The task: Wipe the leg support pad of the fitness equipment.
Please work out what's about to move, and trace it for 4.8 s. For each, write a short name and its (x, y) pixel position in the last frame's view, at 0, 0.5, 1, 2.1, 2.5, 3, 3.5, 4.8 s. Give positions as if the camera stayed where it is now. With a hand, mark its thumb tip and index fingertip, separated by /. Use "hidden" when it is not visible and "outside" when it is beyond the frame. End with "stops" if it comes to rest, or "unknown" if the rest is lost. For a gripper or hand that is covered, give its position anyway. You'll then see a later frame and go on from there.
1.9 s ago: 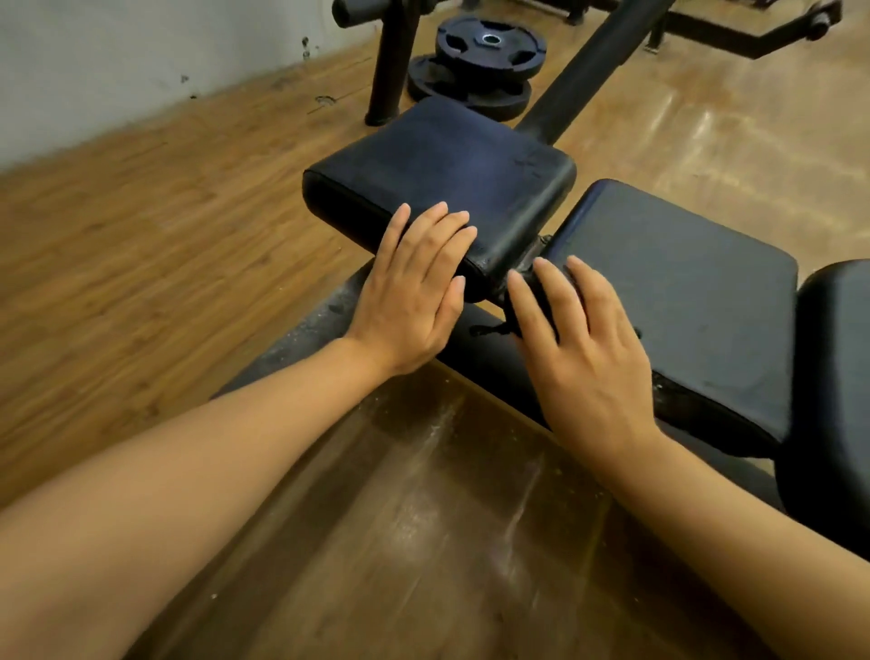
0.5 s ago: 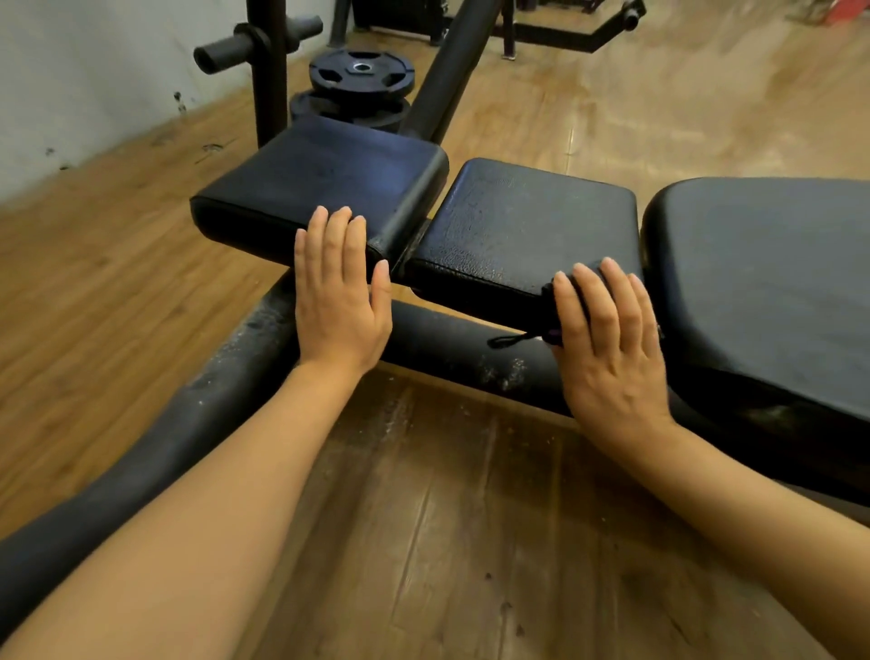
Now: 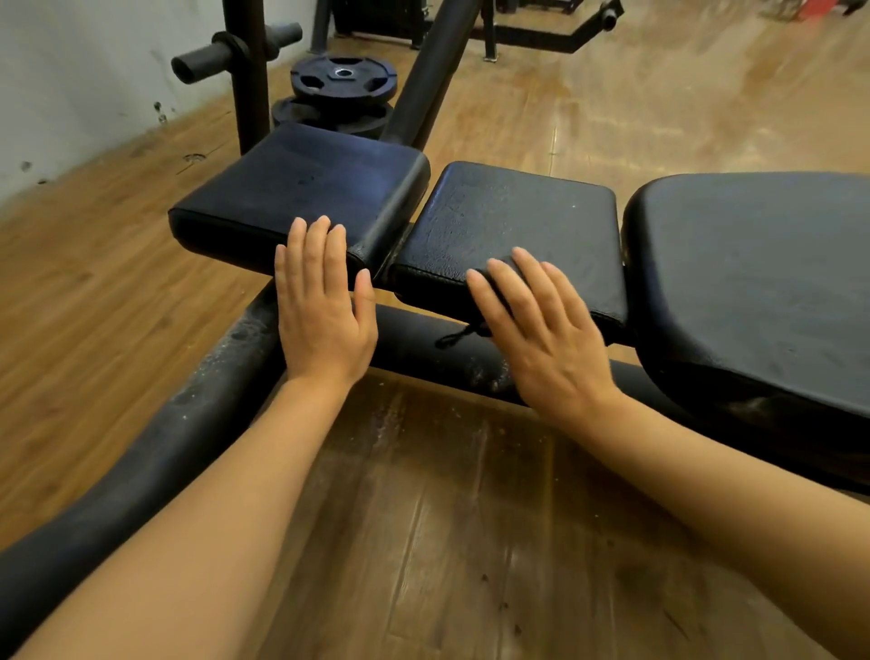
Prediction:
small dark gray cleaning cloth: (506, 302) (508, 288) (584, 313) (745, 385) (801, 418) (820, 398) outside outside
left hand: (358, 267)/(331, 224) (416, 281)/(401, 235) (506, 299)/(504, 261) (591, 327)/(584, 275) (632, 361)/(642, 307) (708, 387)/(721, 333) (760, 392)/(747, 340) outside
right hand: (522, 314)/(491, 261) (497, 308)/(492, 253) (602, 339)/(570, 281) (737, 419)/(697, 371) (798, 446)/(746, 417) (793, 432)/(777, 393) (831, 442)/outside outside

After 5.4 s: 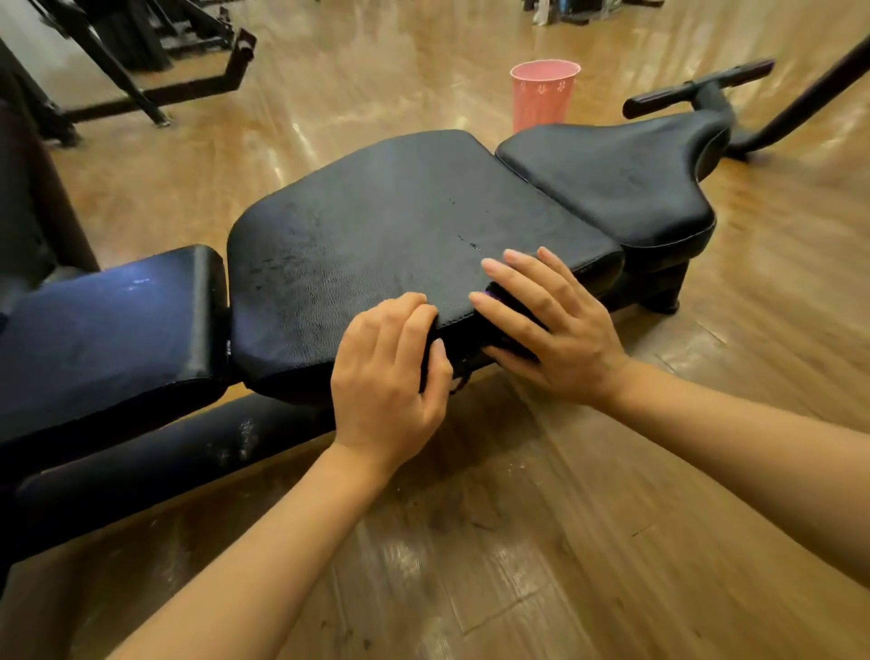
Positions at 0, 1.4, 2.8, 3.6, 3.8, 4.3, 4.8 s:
small dark gray cleaning cloth: (514, 299) (562, 295) (549, 276) (605, 266) (610, 259) (662, 225) (686, 237)
left hand: (430, 332)/(424, 307) (436, 337)/(418, 295) (439, 329)/(417, 299) (504, 328)/(470, 292) (544, 311)/(511, 276) (615, 258)/(584, 236) (608, 265)/(584, 234)
right hand: (484, 325)/(479, 277) (527, 320)/(530, 282) (510, 308)/(528, 262) (592, 289)/(582, 236) (592, 287)/(584, 242) (648, 252)/(634, 217) (666, 251)/(660, 217)

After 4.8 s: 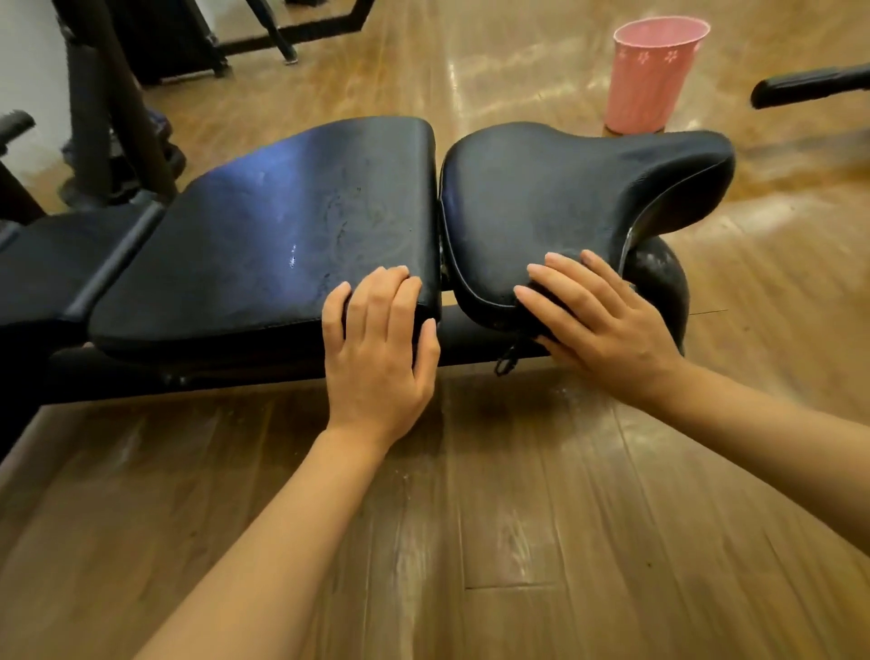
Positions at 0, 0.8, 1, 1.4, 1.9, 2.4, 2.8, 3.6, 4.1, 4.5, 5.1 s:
small dark gray cleaning cloth: (560, 302) (524, 285) (491, 283) (602, 288) (584, 274) (615, 252) (613, 267) (623, 247) (622, 210) (692, 182) (636, 198)
left hand: (424, 315)/(406, 274) (424, 308)/(406, 274) (423, 310)/(403, 273) (453, 303)/(440, 273) (532, 294)/(522, 253) (554, 287)/(531, 254) (560, 283)/(536, 250) (561, 286)/(534, 250) (555, 278)/(530, 252) (576, 258)/(553, 225) (573, 259)/(551, 225)
right hand: (537, 312)/(527, 272) (495, 297)/(500, 259) (463, 295)/(460, 267) (567, 311)/(562, 269) (559, 311)/(549, 275) (609, 265)/(597, 216) (597, 286)/(597, 237) (617, 254)/(604, 223) (622, 227)/(602, 196) (689, 190)/(677, 158) (632, 209)/(609, 177)

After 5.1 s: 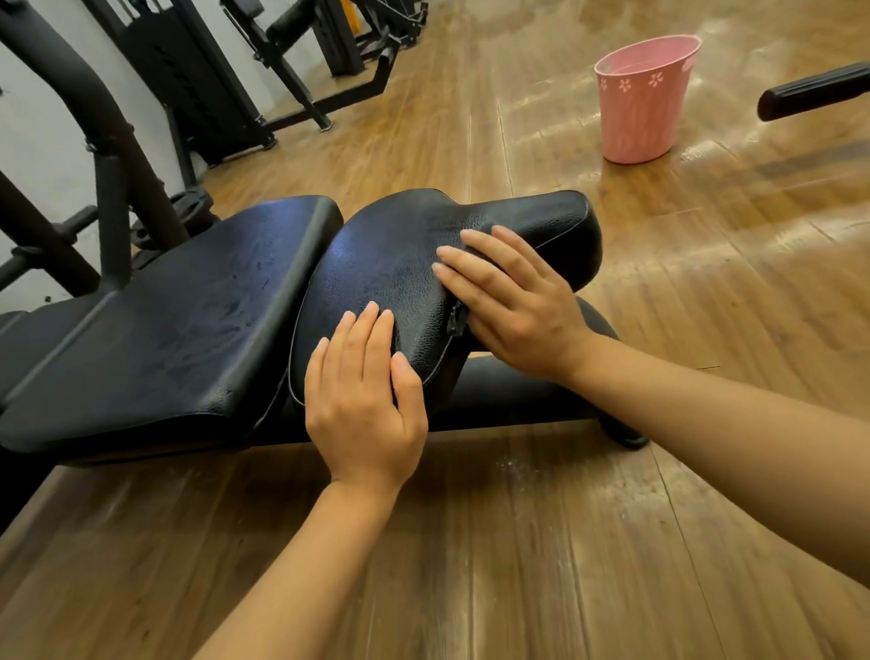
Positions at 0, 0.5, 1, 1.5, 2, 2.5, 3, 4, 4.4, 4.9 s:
small dark gray cleaning cloth: (476, 275) (544, 236) (504, 244) hidden hidden hidden hidden hidden outside outside
right hand: (470, 288)/(445, 255) (540, 243)/(527, 207) (471, 241)/(493, 248) unknown

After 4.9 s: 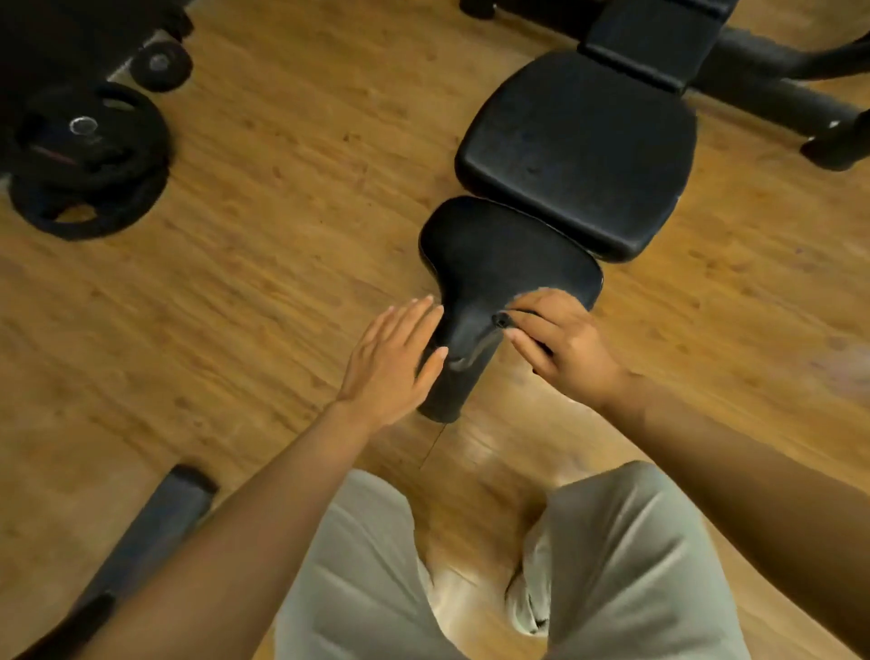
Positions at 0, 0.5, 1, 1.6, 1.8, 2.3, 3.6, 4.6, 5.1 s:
small dark gray cleaning cloth: (522, 327) (475, 351) (465, 348) (472, 351) (448, 347) (475, 347) (506, 317) (559, 310) (537, 305)
left hand: (441, 346)/(434, 308) (437, 359)/(438, 313) (436, 361)/(440, 313) (434, 359)/(438, 312) (435, 355)/(438, 311) (446, 349)/(445, 314) (465, 343)/(468, 323) (488, 326)/(481, 307) (501, 322)/(489, 299)
right hand: (509, 323)/(505, 311) (464, 341)/(461, 328) (467, 356)/(443, 355) (471, 354)/(445, 354) (440, 363)/(425, 353) (467, 356)/(463, 345) (503, 327)/(493, 317) (557, 322)/(547, 313) (521, 322)/(522, 291)

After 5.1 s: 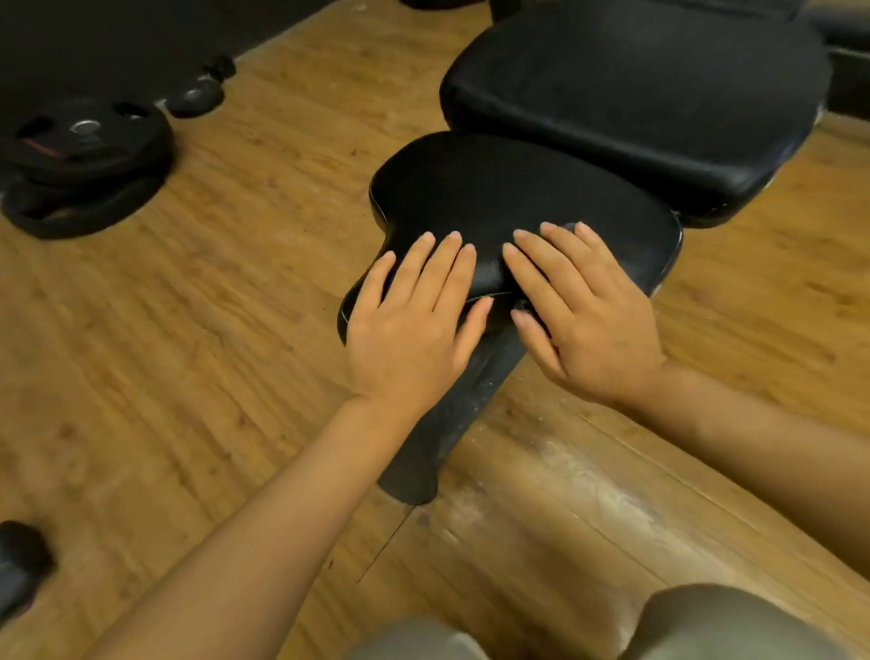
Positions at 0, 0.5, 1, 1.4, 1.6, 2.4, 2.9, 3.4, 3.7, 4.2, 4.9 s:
small dark gray cleaning cloth: (551, 261) (603, 268) (609, 268) (613, 266) (631, 259) (641, 254) (644, 232) (661, 228) (720, 194) (788, 112) (743, 144)
left hand: (478, 288)/(459, 243) (483, 280)/(453, 244) (546, 285)/(504, 243) (559, 282)/(521, 237) (563, 281)/(525, 238) (574, 283)/(528, 246) (610, 278)/(553, 248) (645, 262)/(599, 236) (678, 238)/(644, 211) (670, 240)/(638, 209) (668, 243)/(629, 213)
right hand: (521, 294)/(523, 235) (578, 309)/(558, 268) (605, 305)/(588, 287) (598, 304)/(598, 280) (607, 290)/(629, 272) (630, 290)/(624, 270) (645, 261)/(612, 239) (672, 240)/(644, 216) (722, 223)/(702, 219) (767, 138)/(783, 112) (747, 164)/(729, 156)

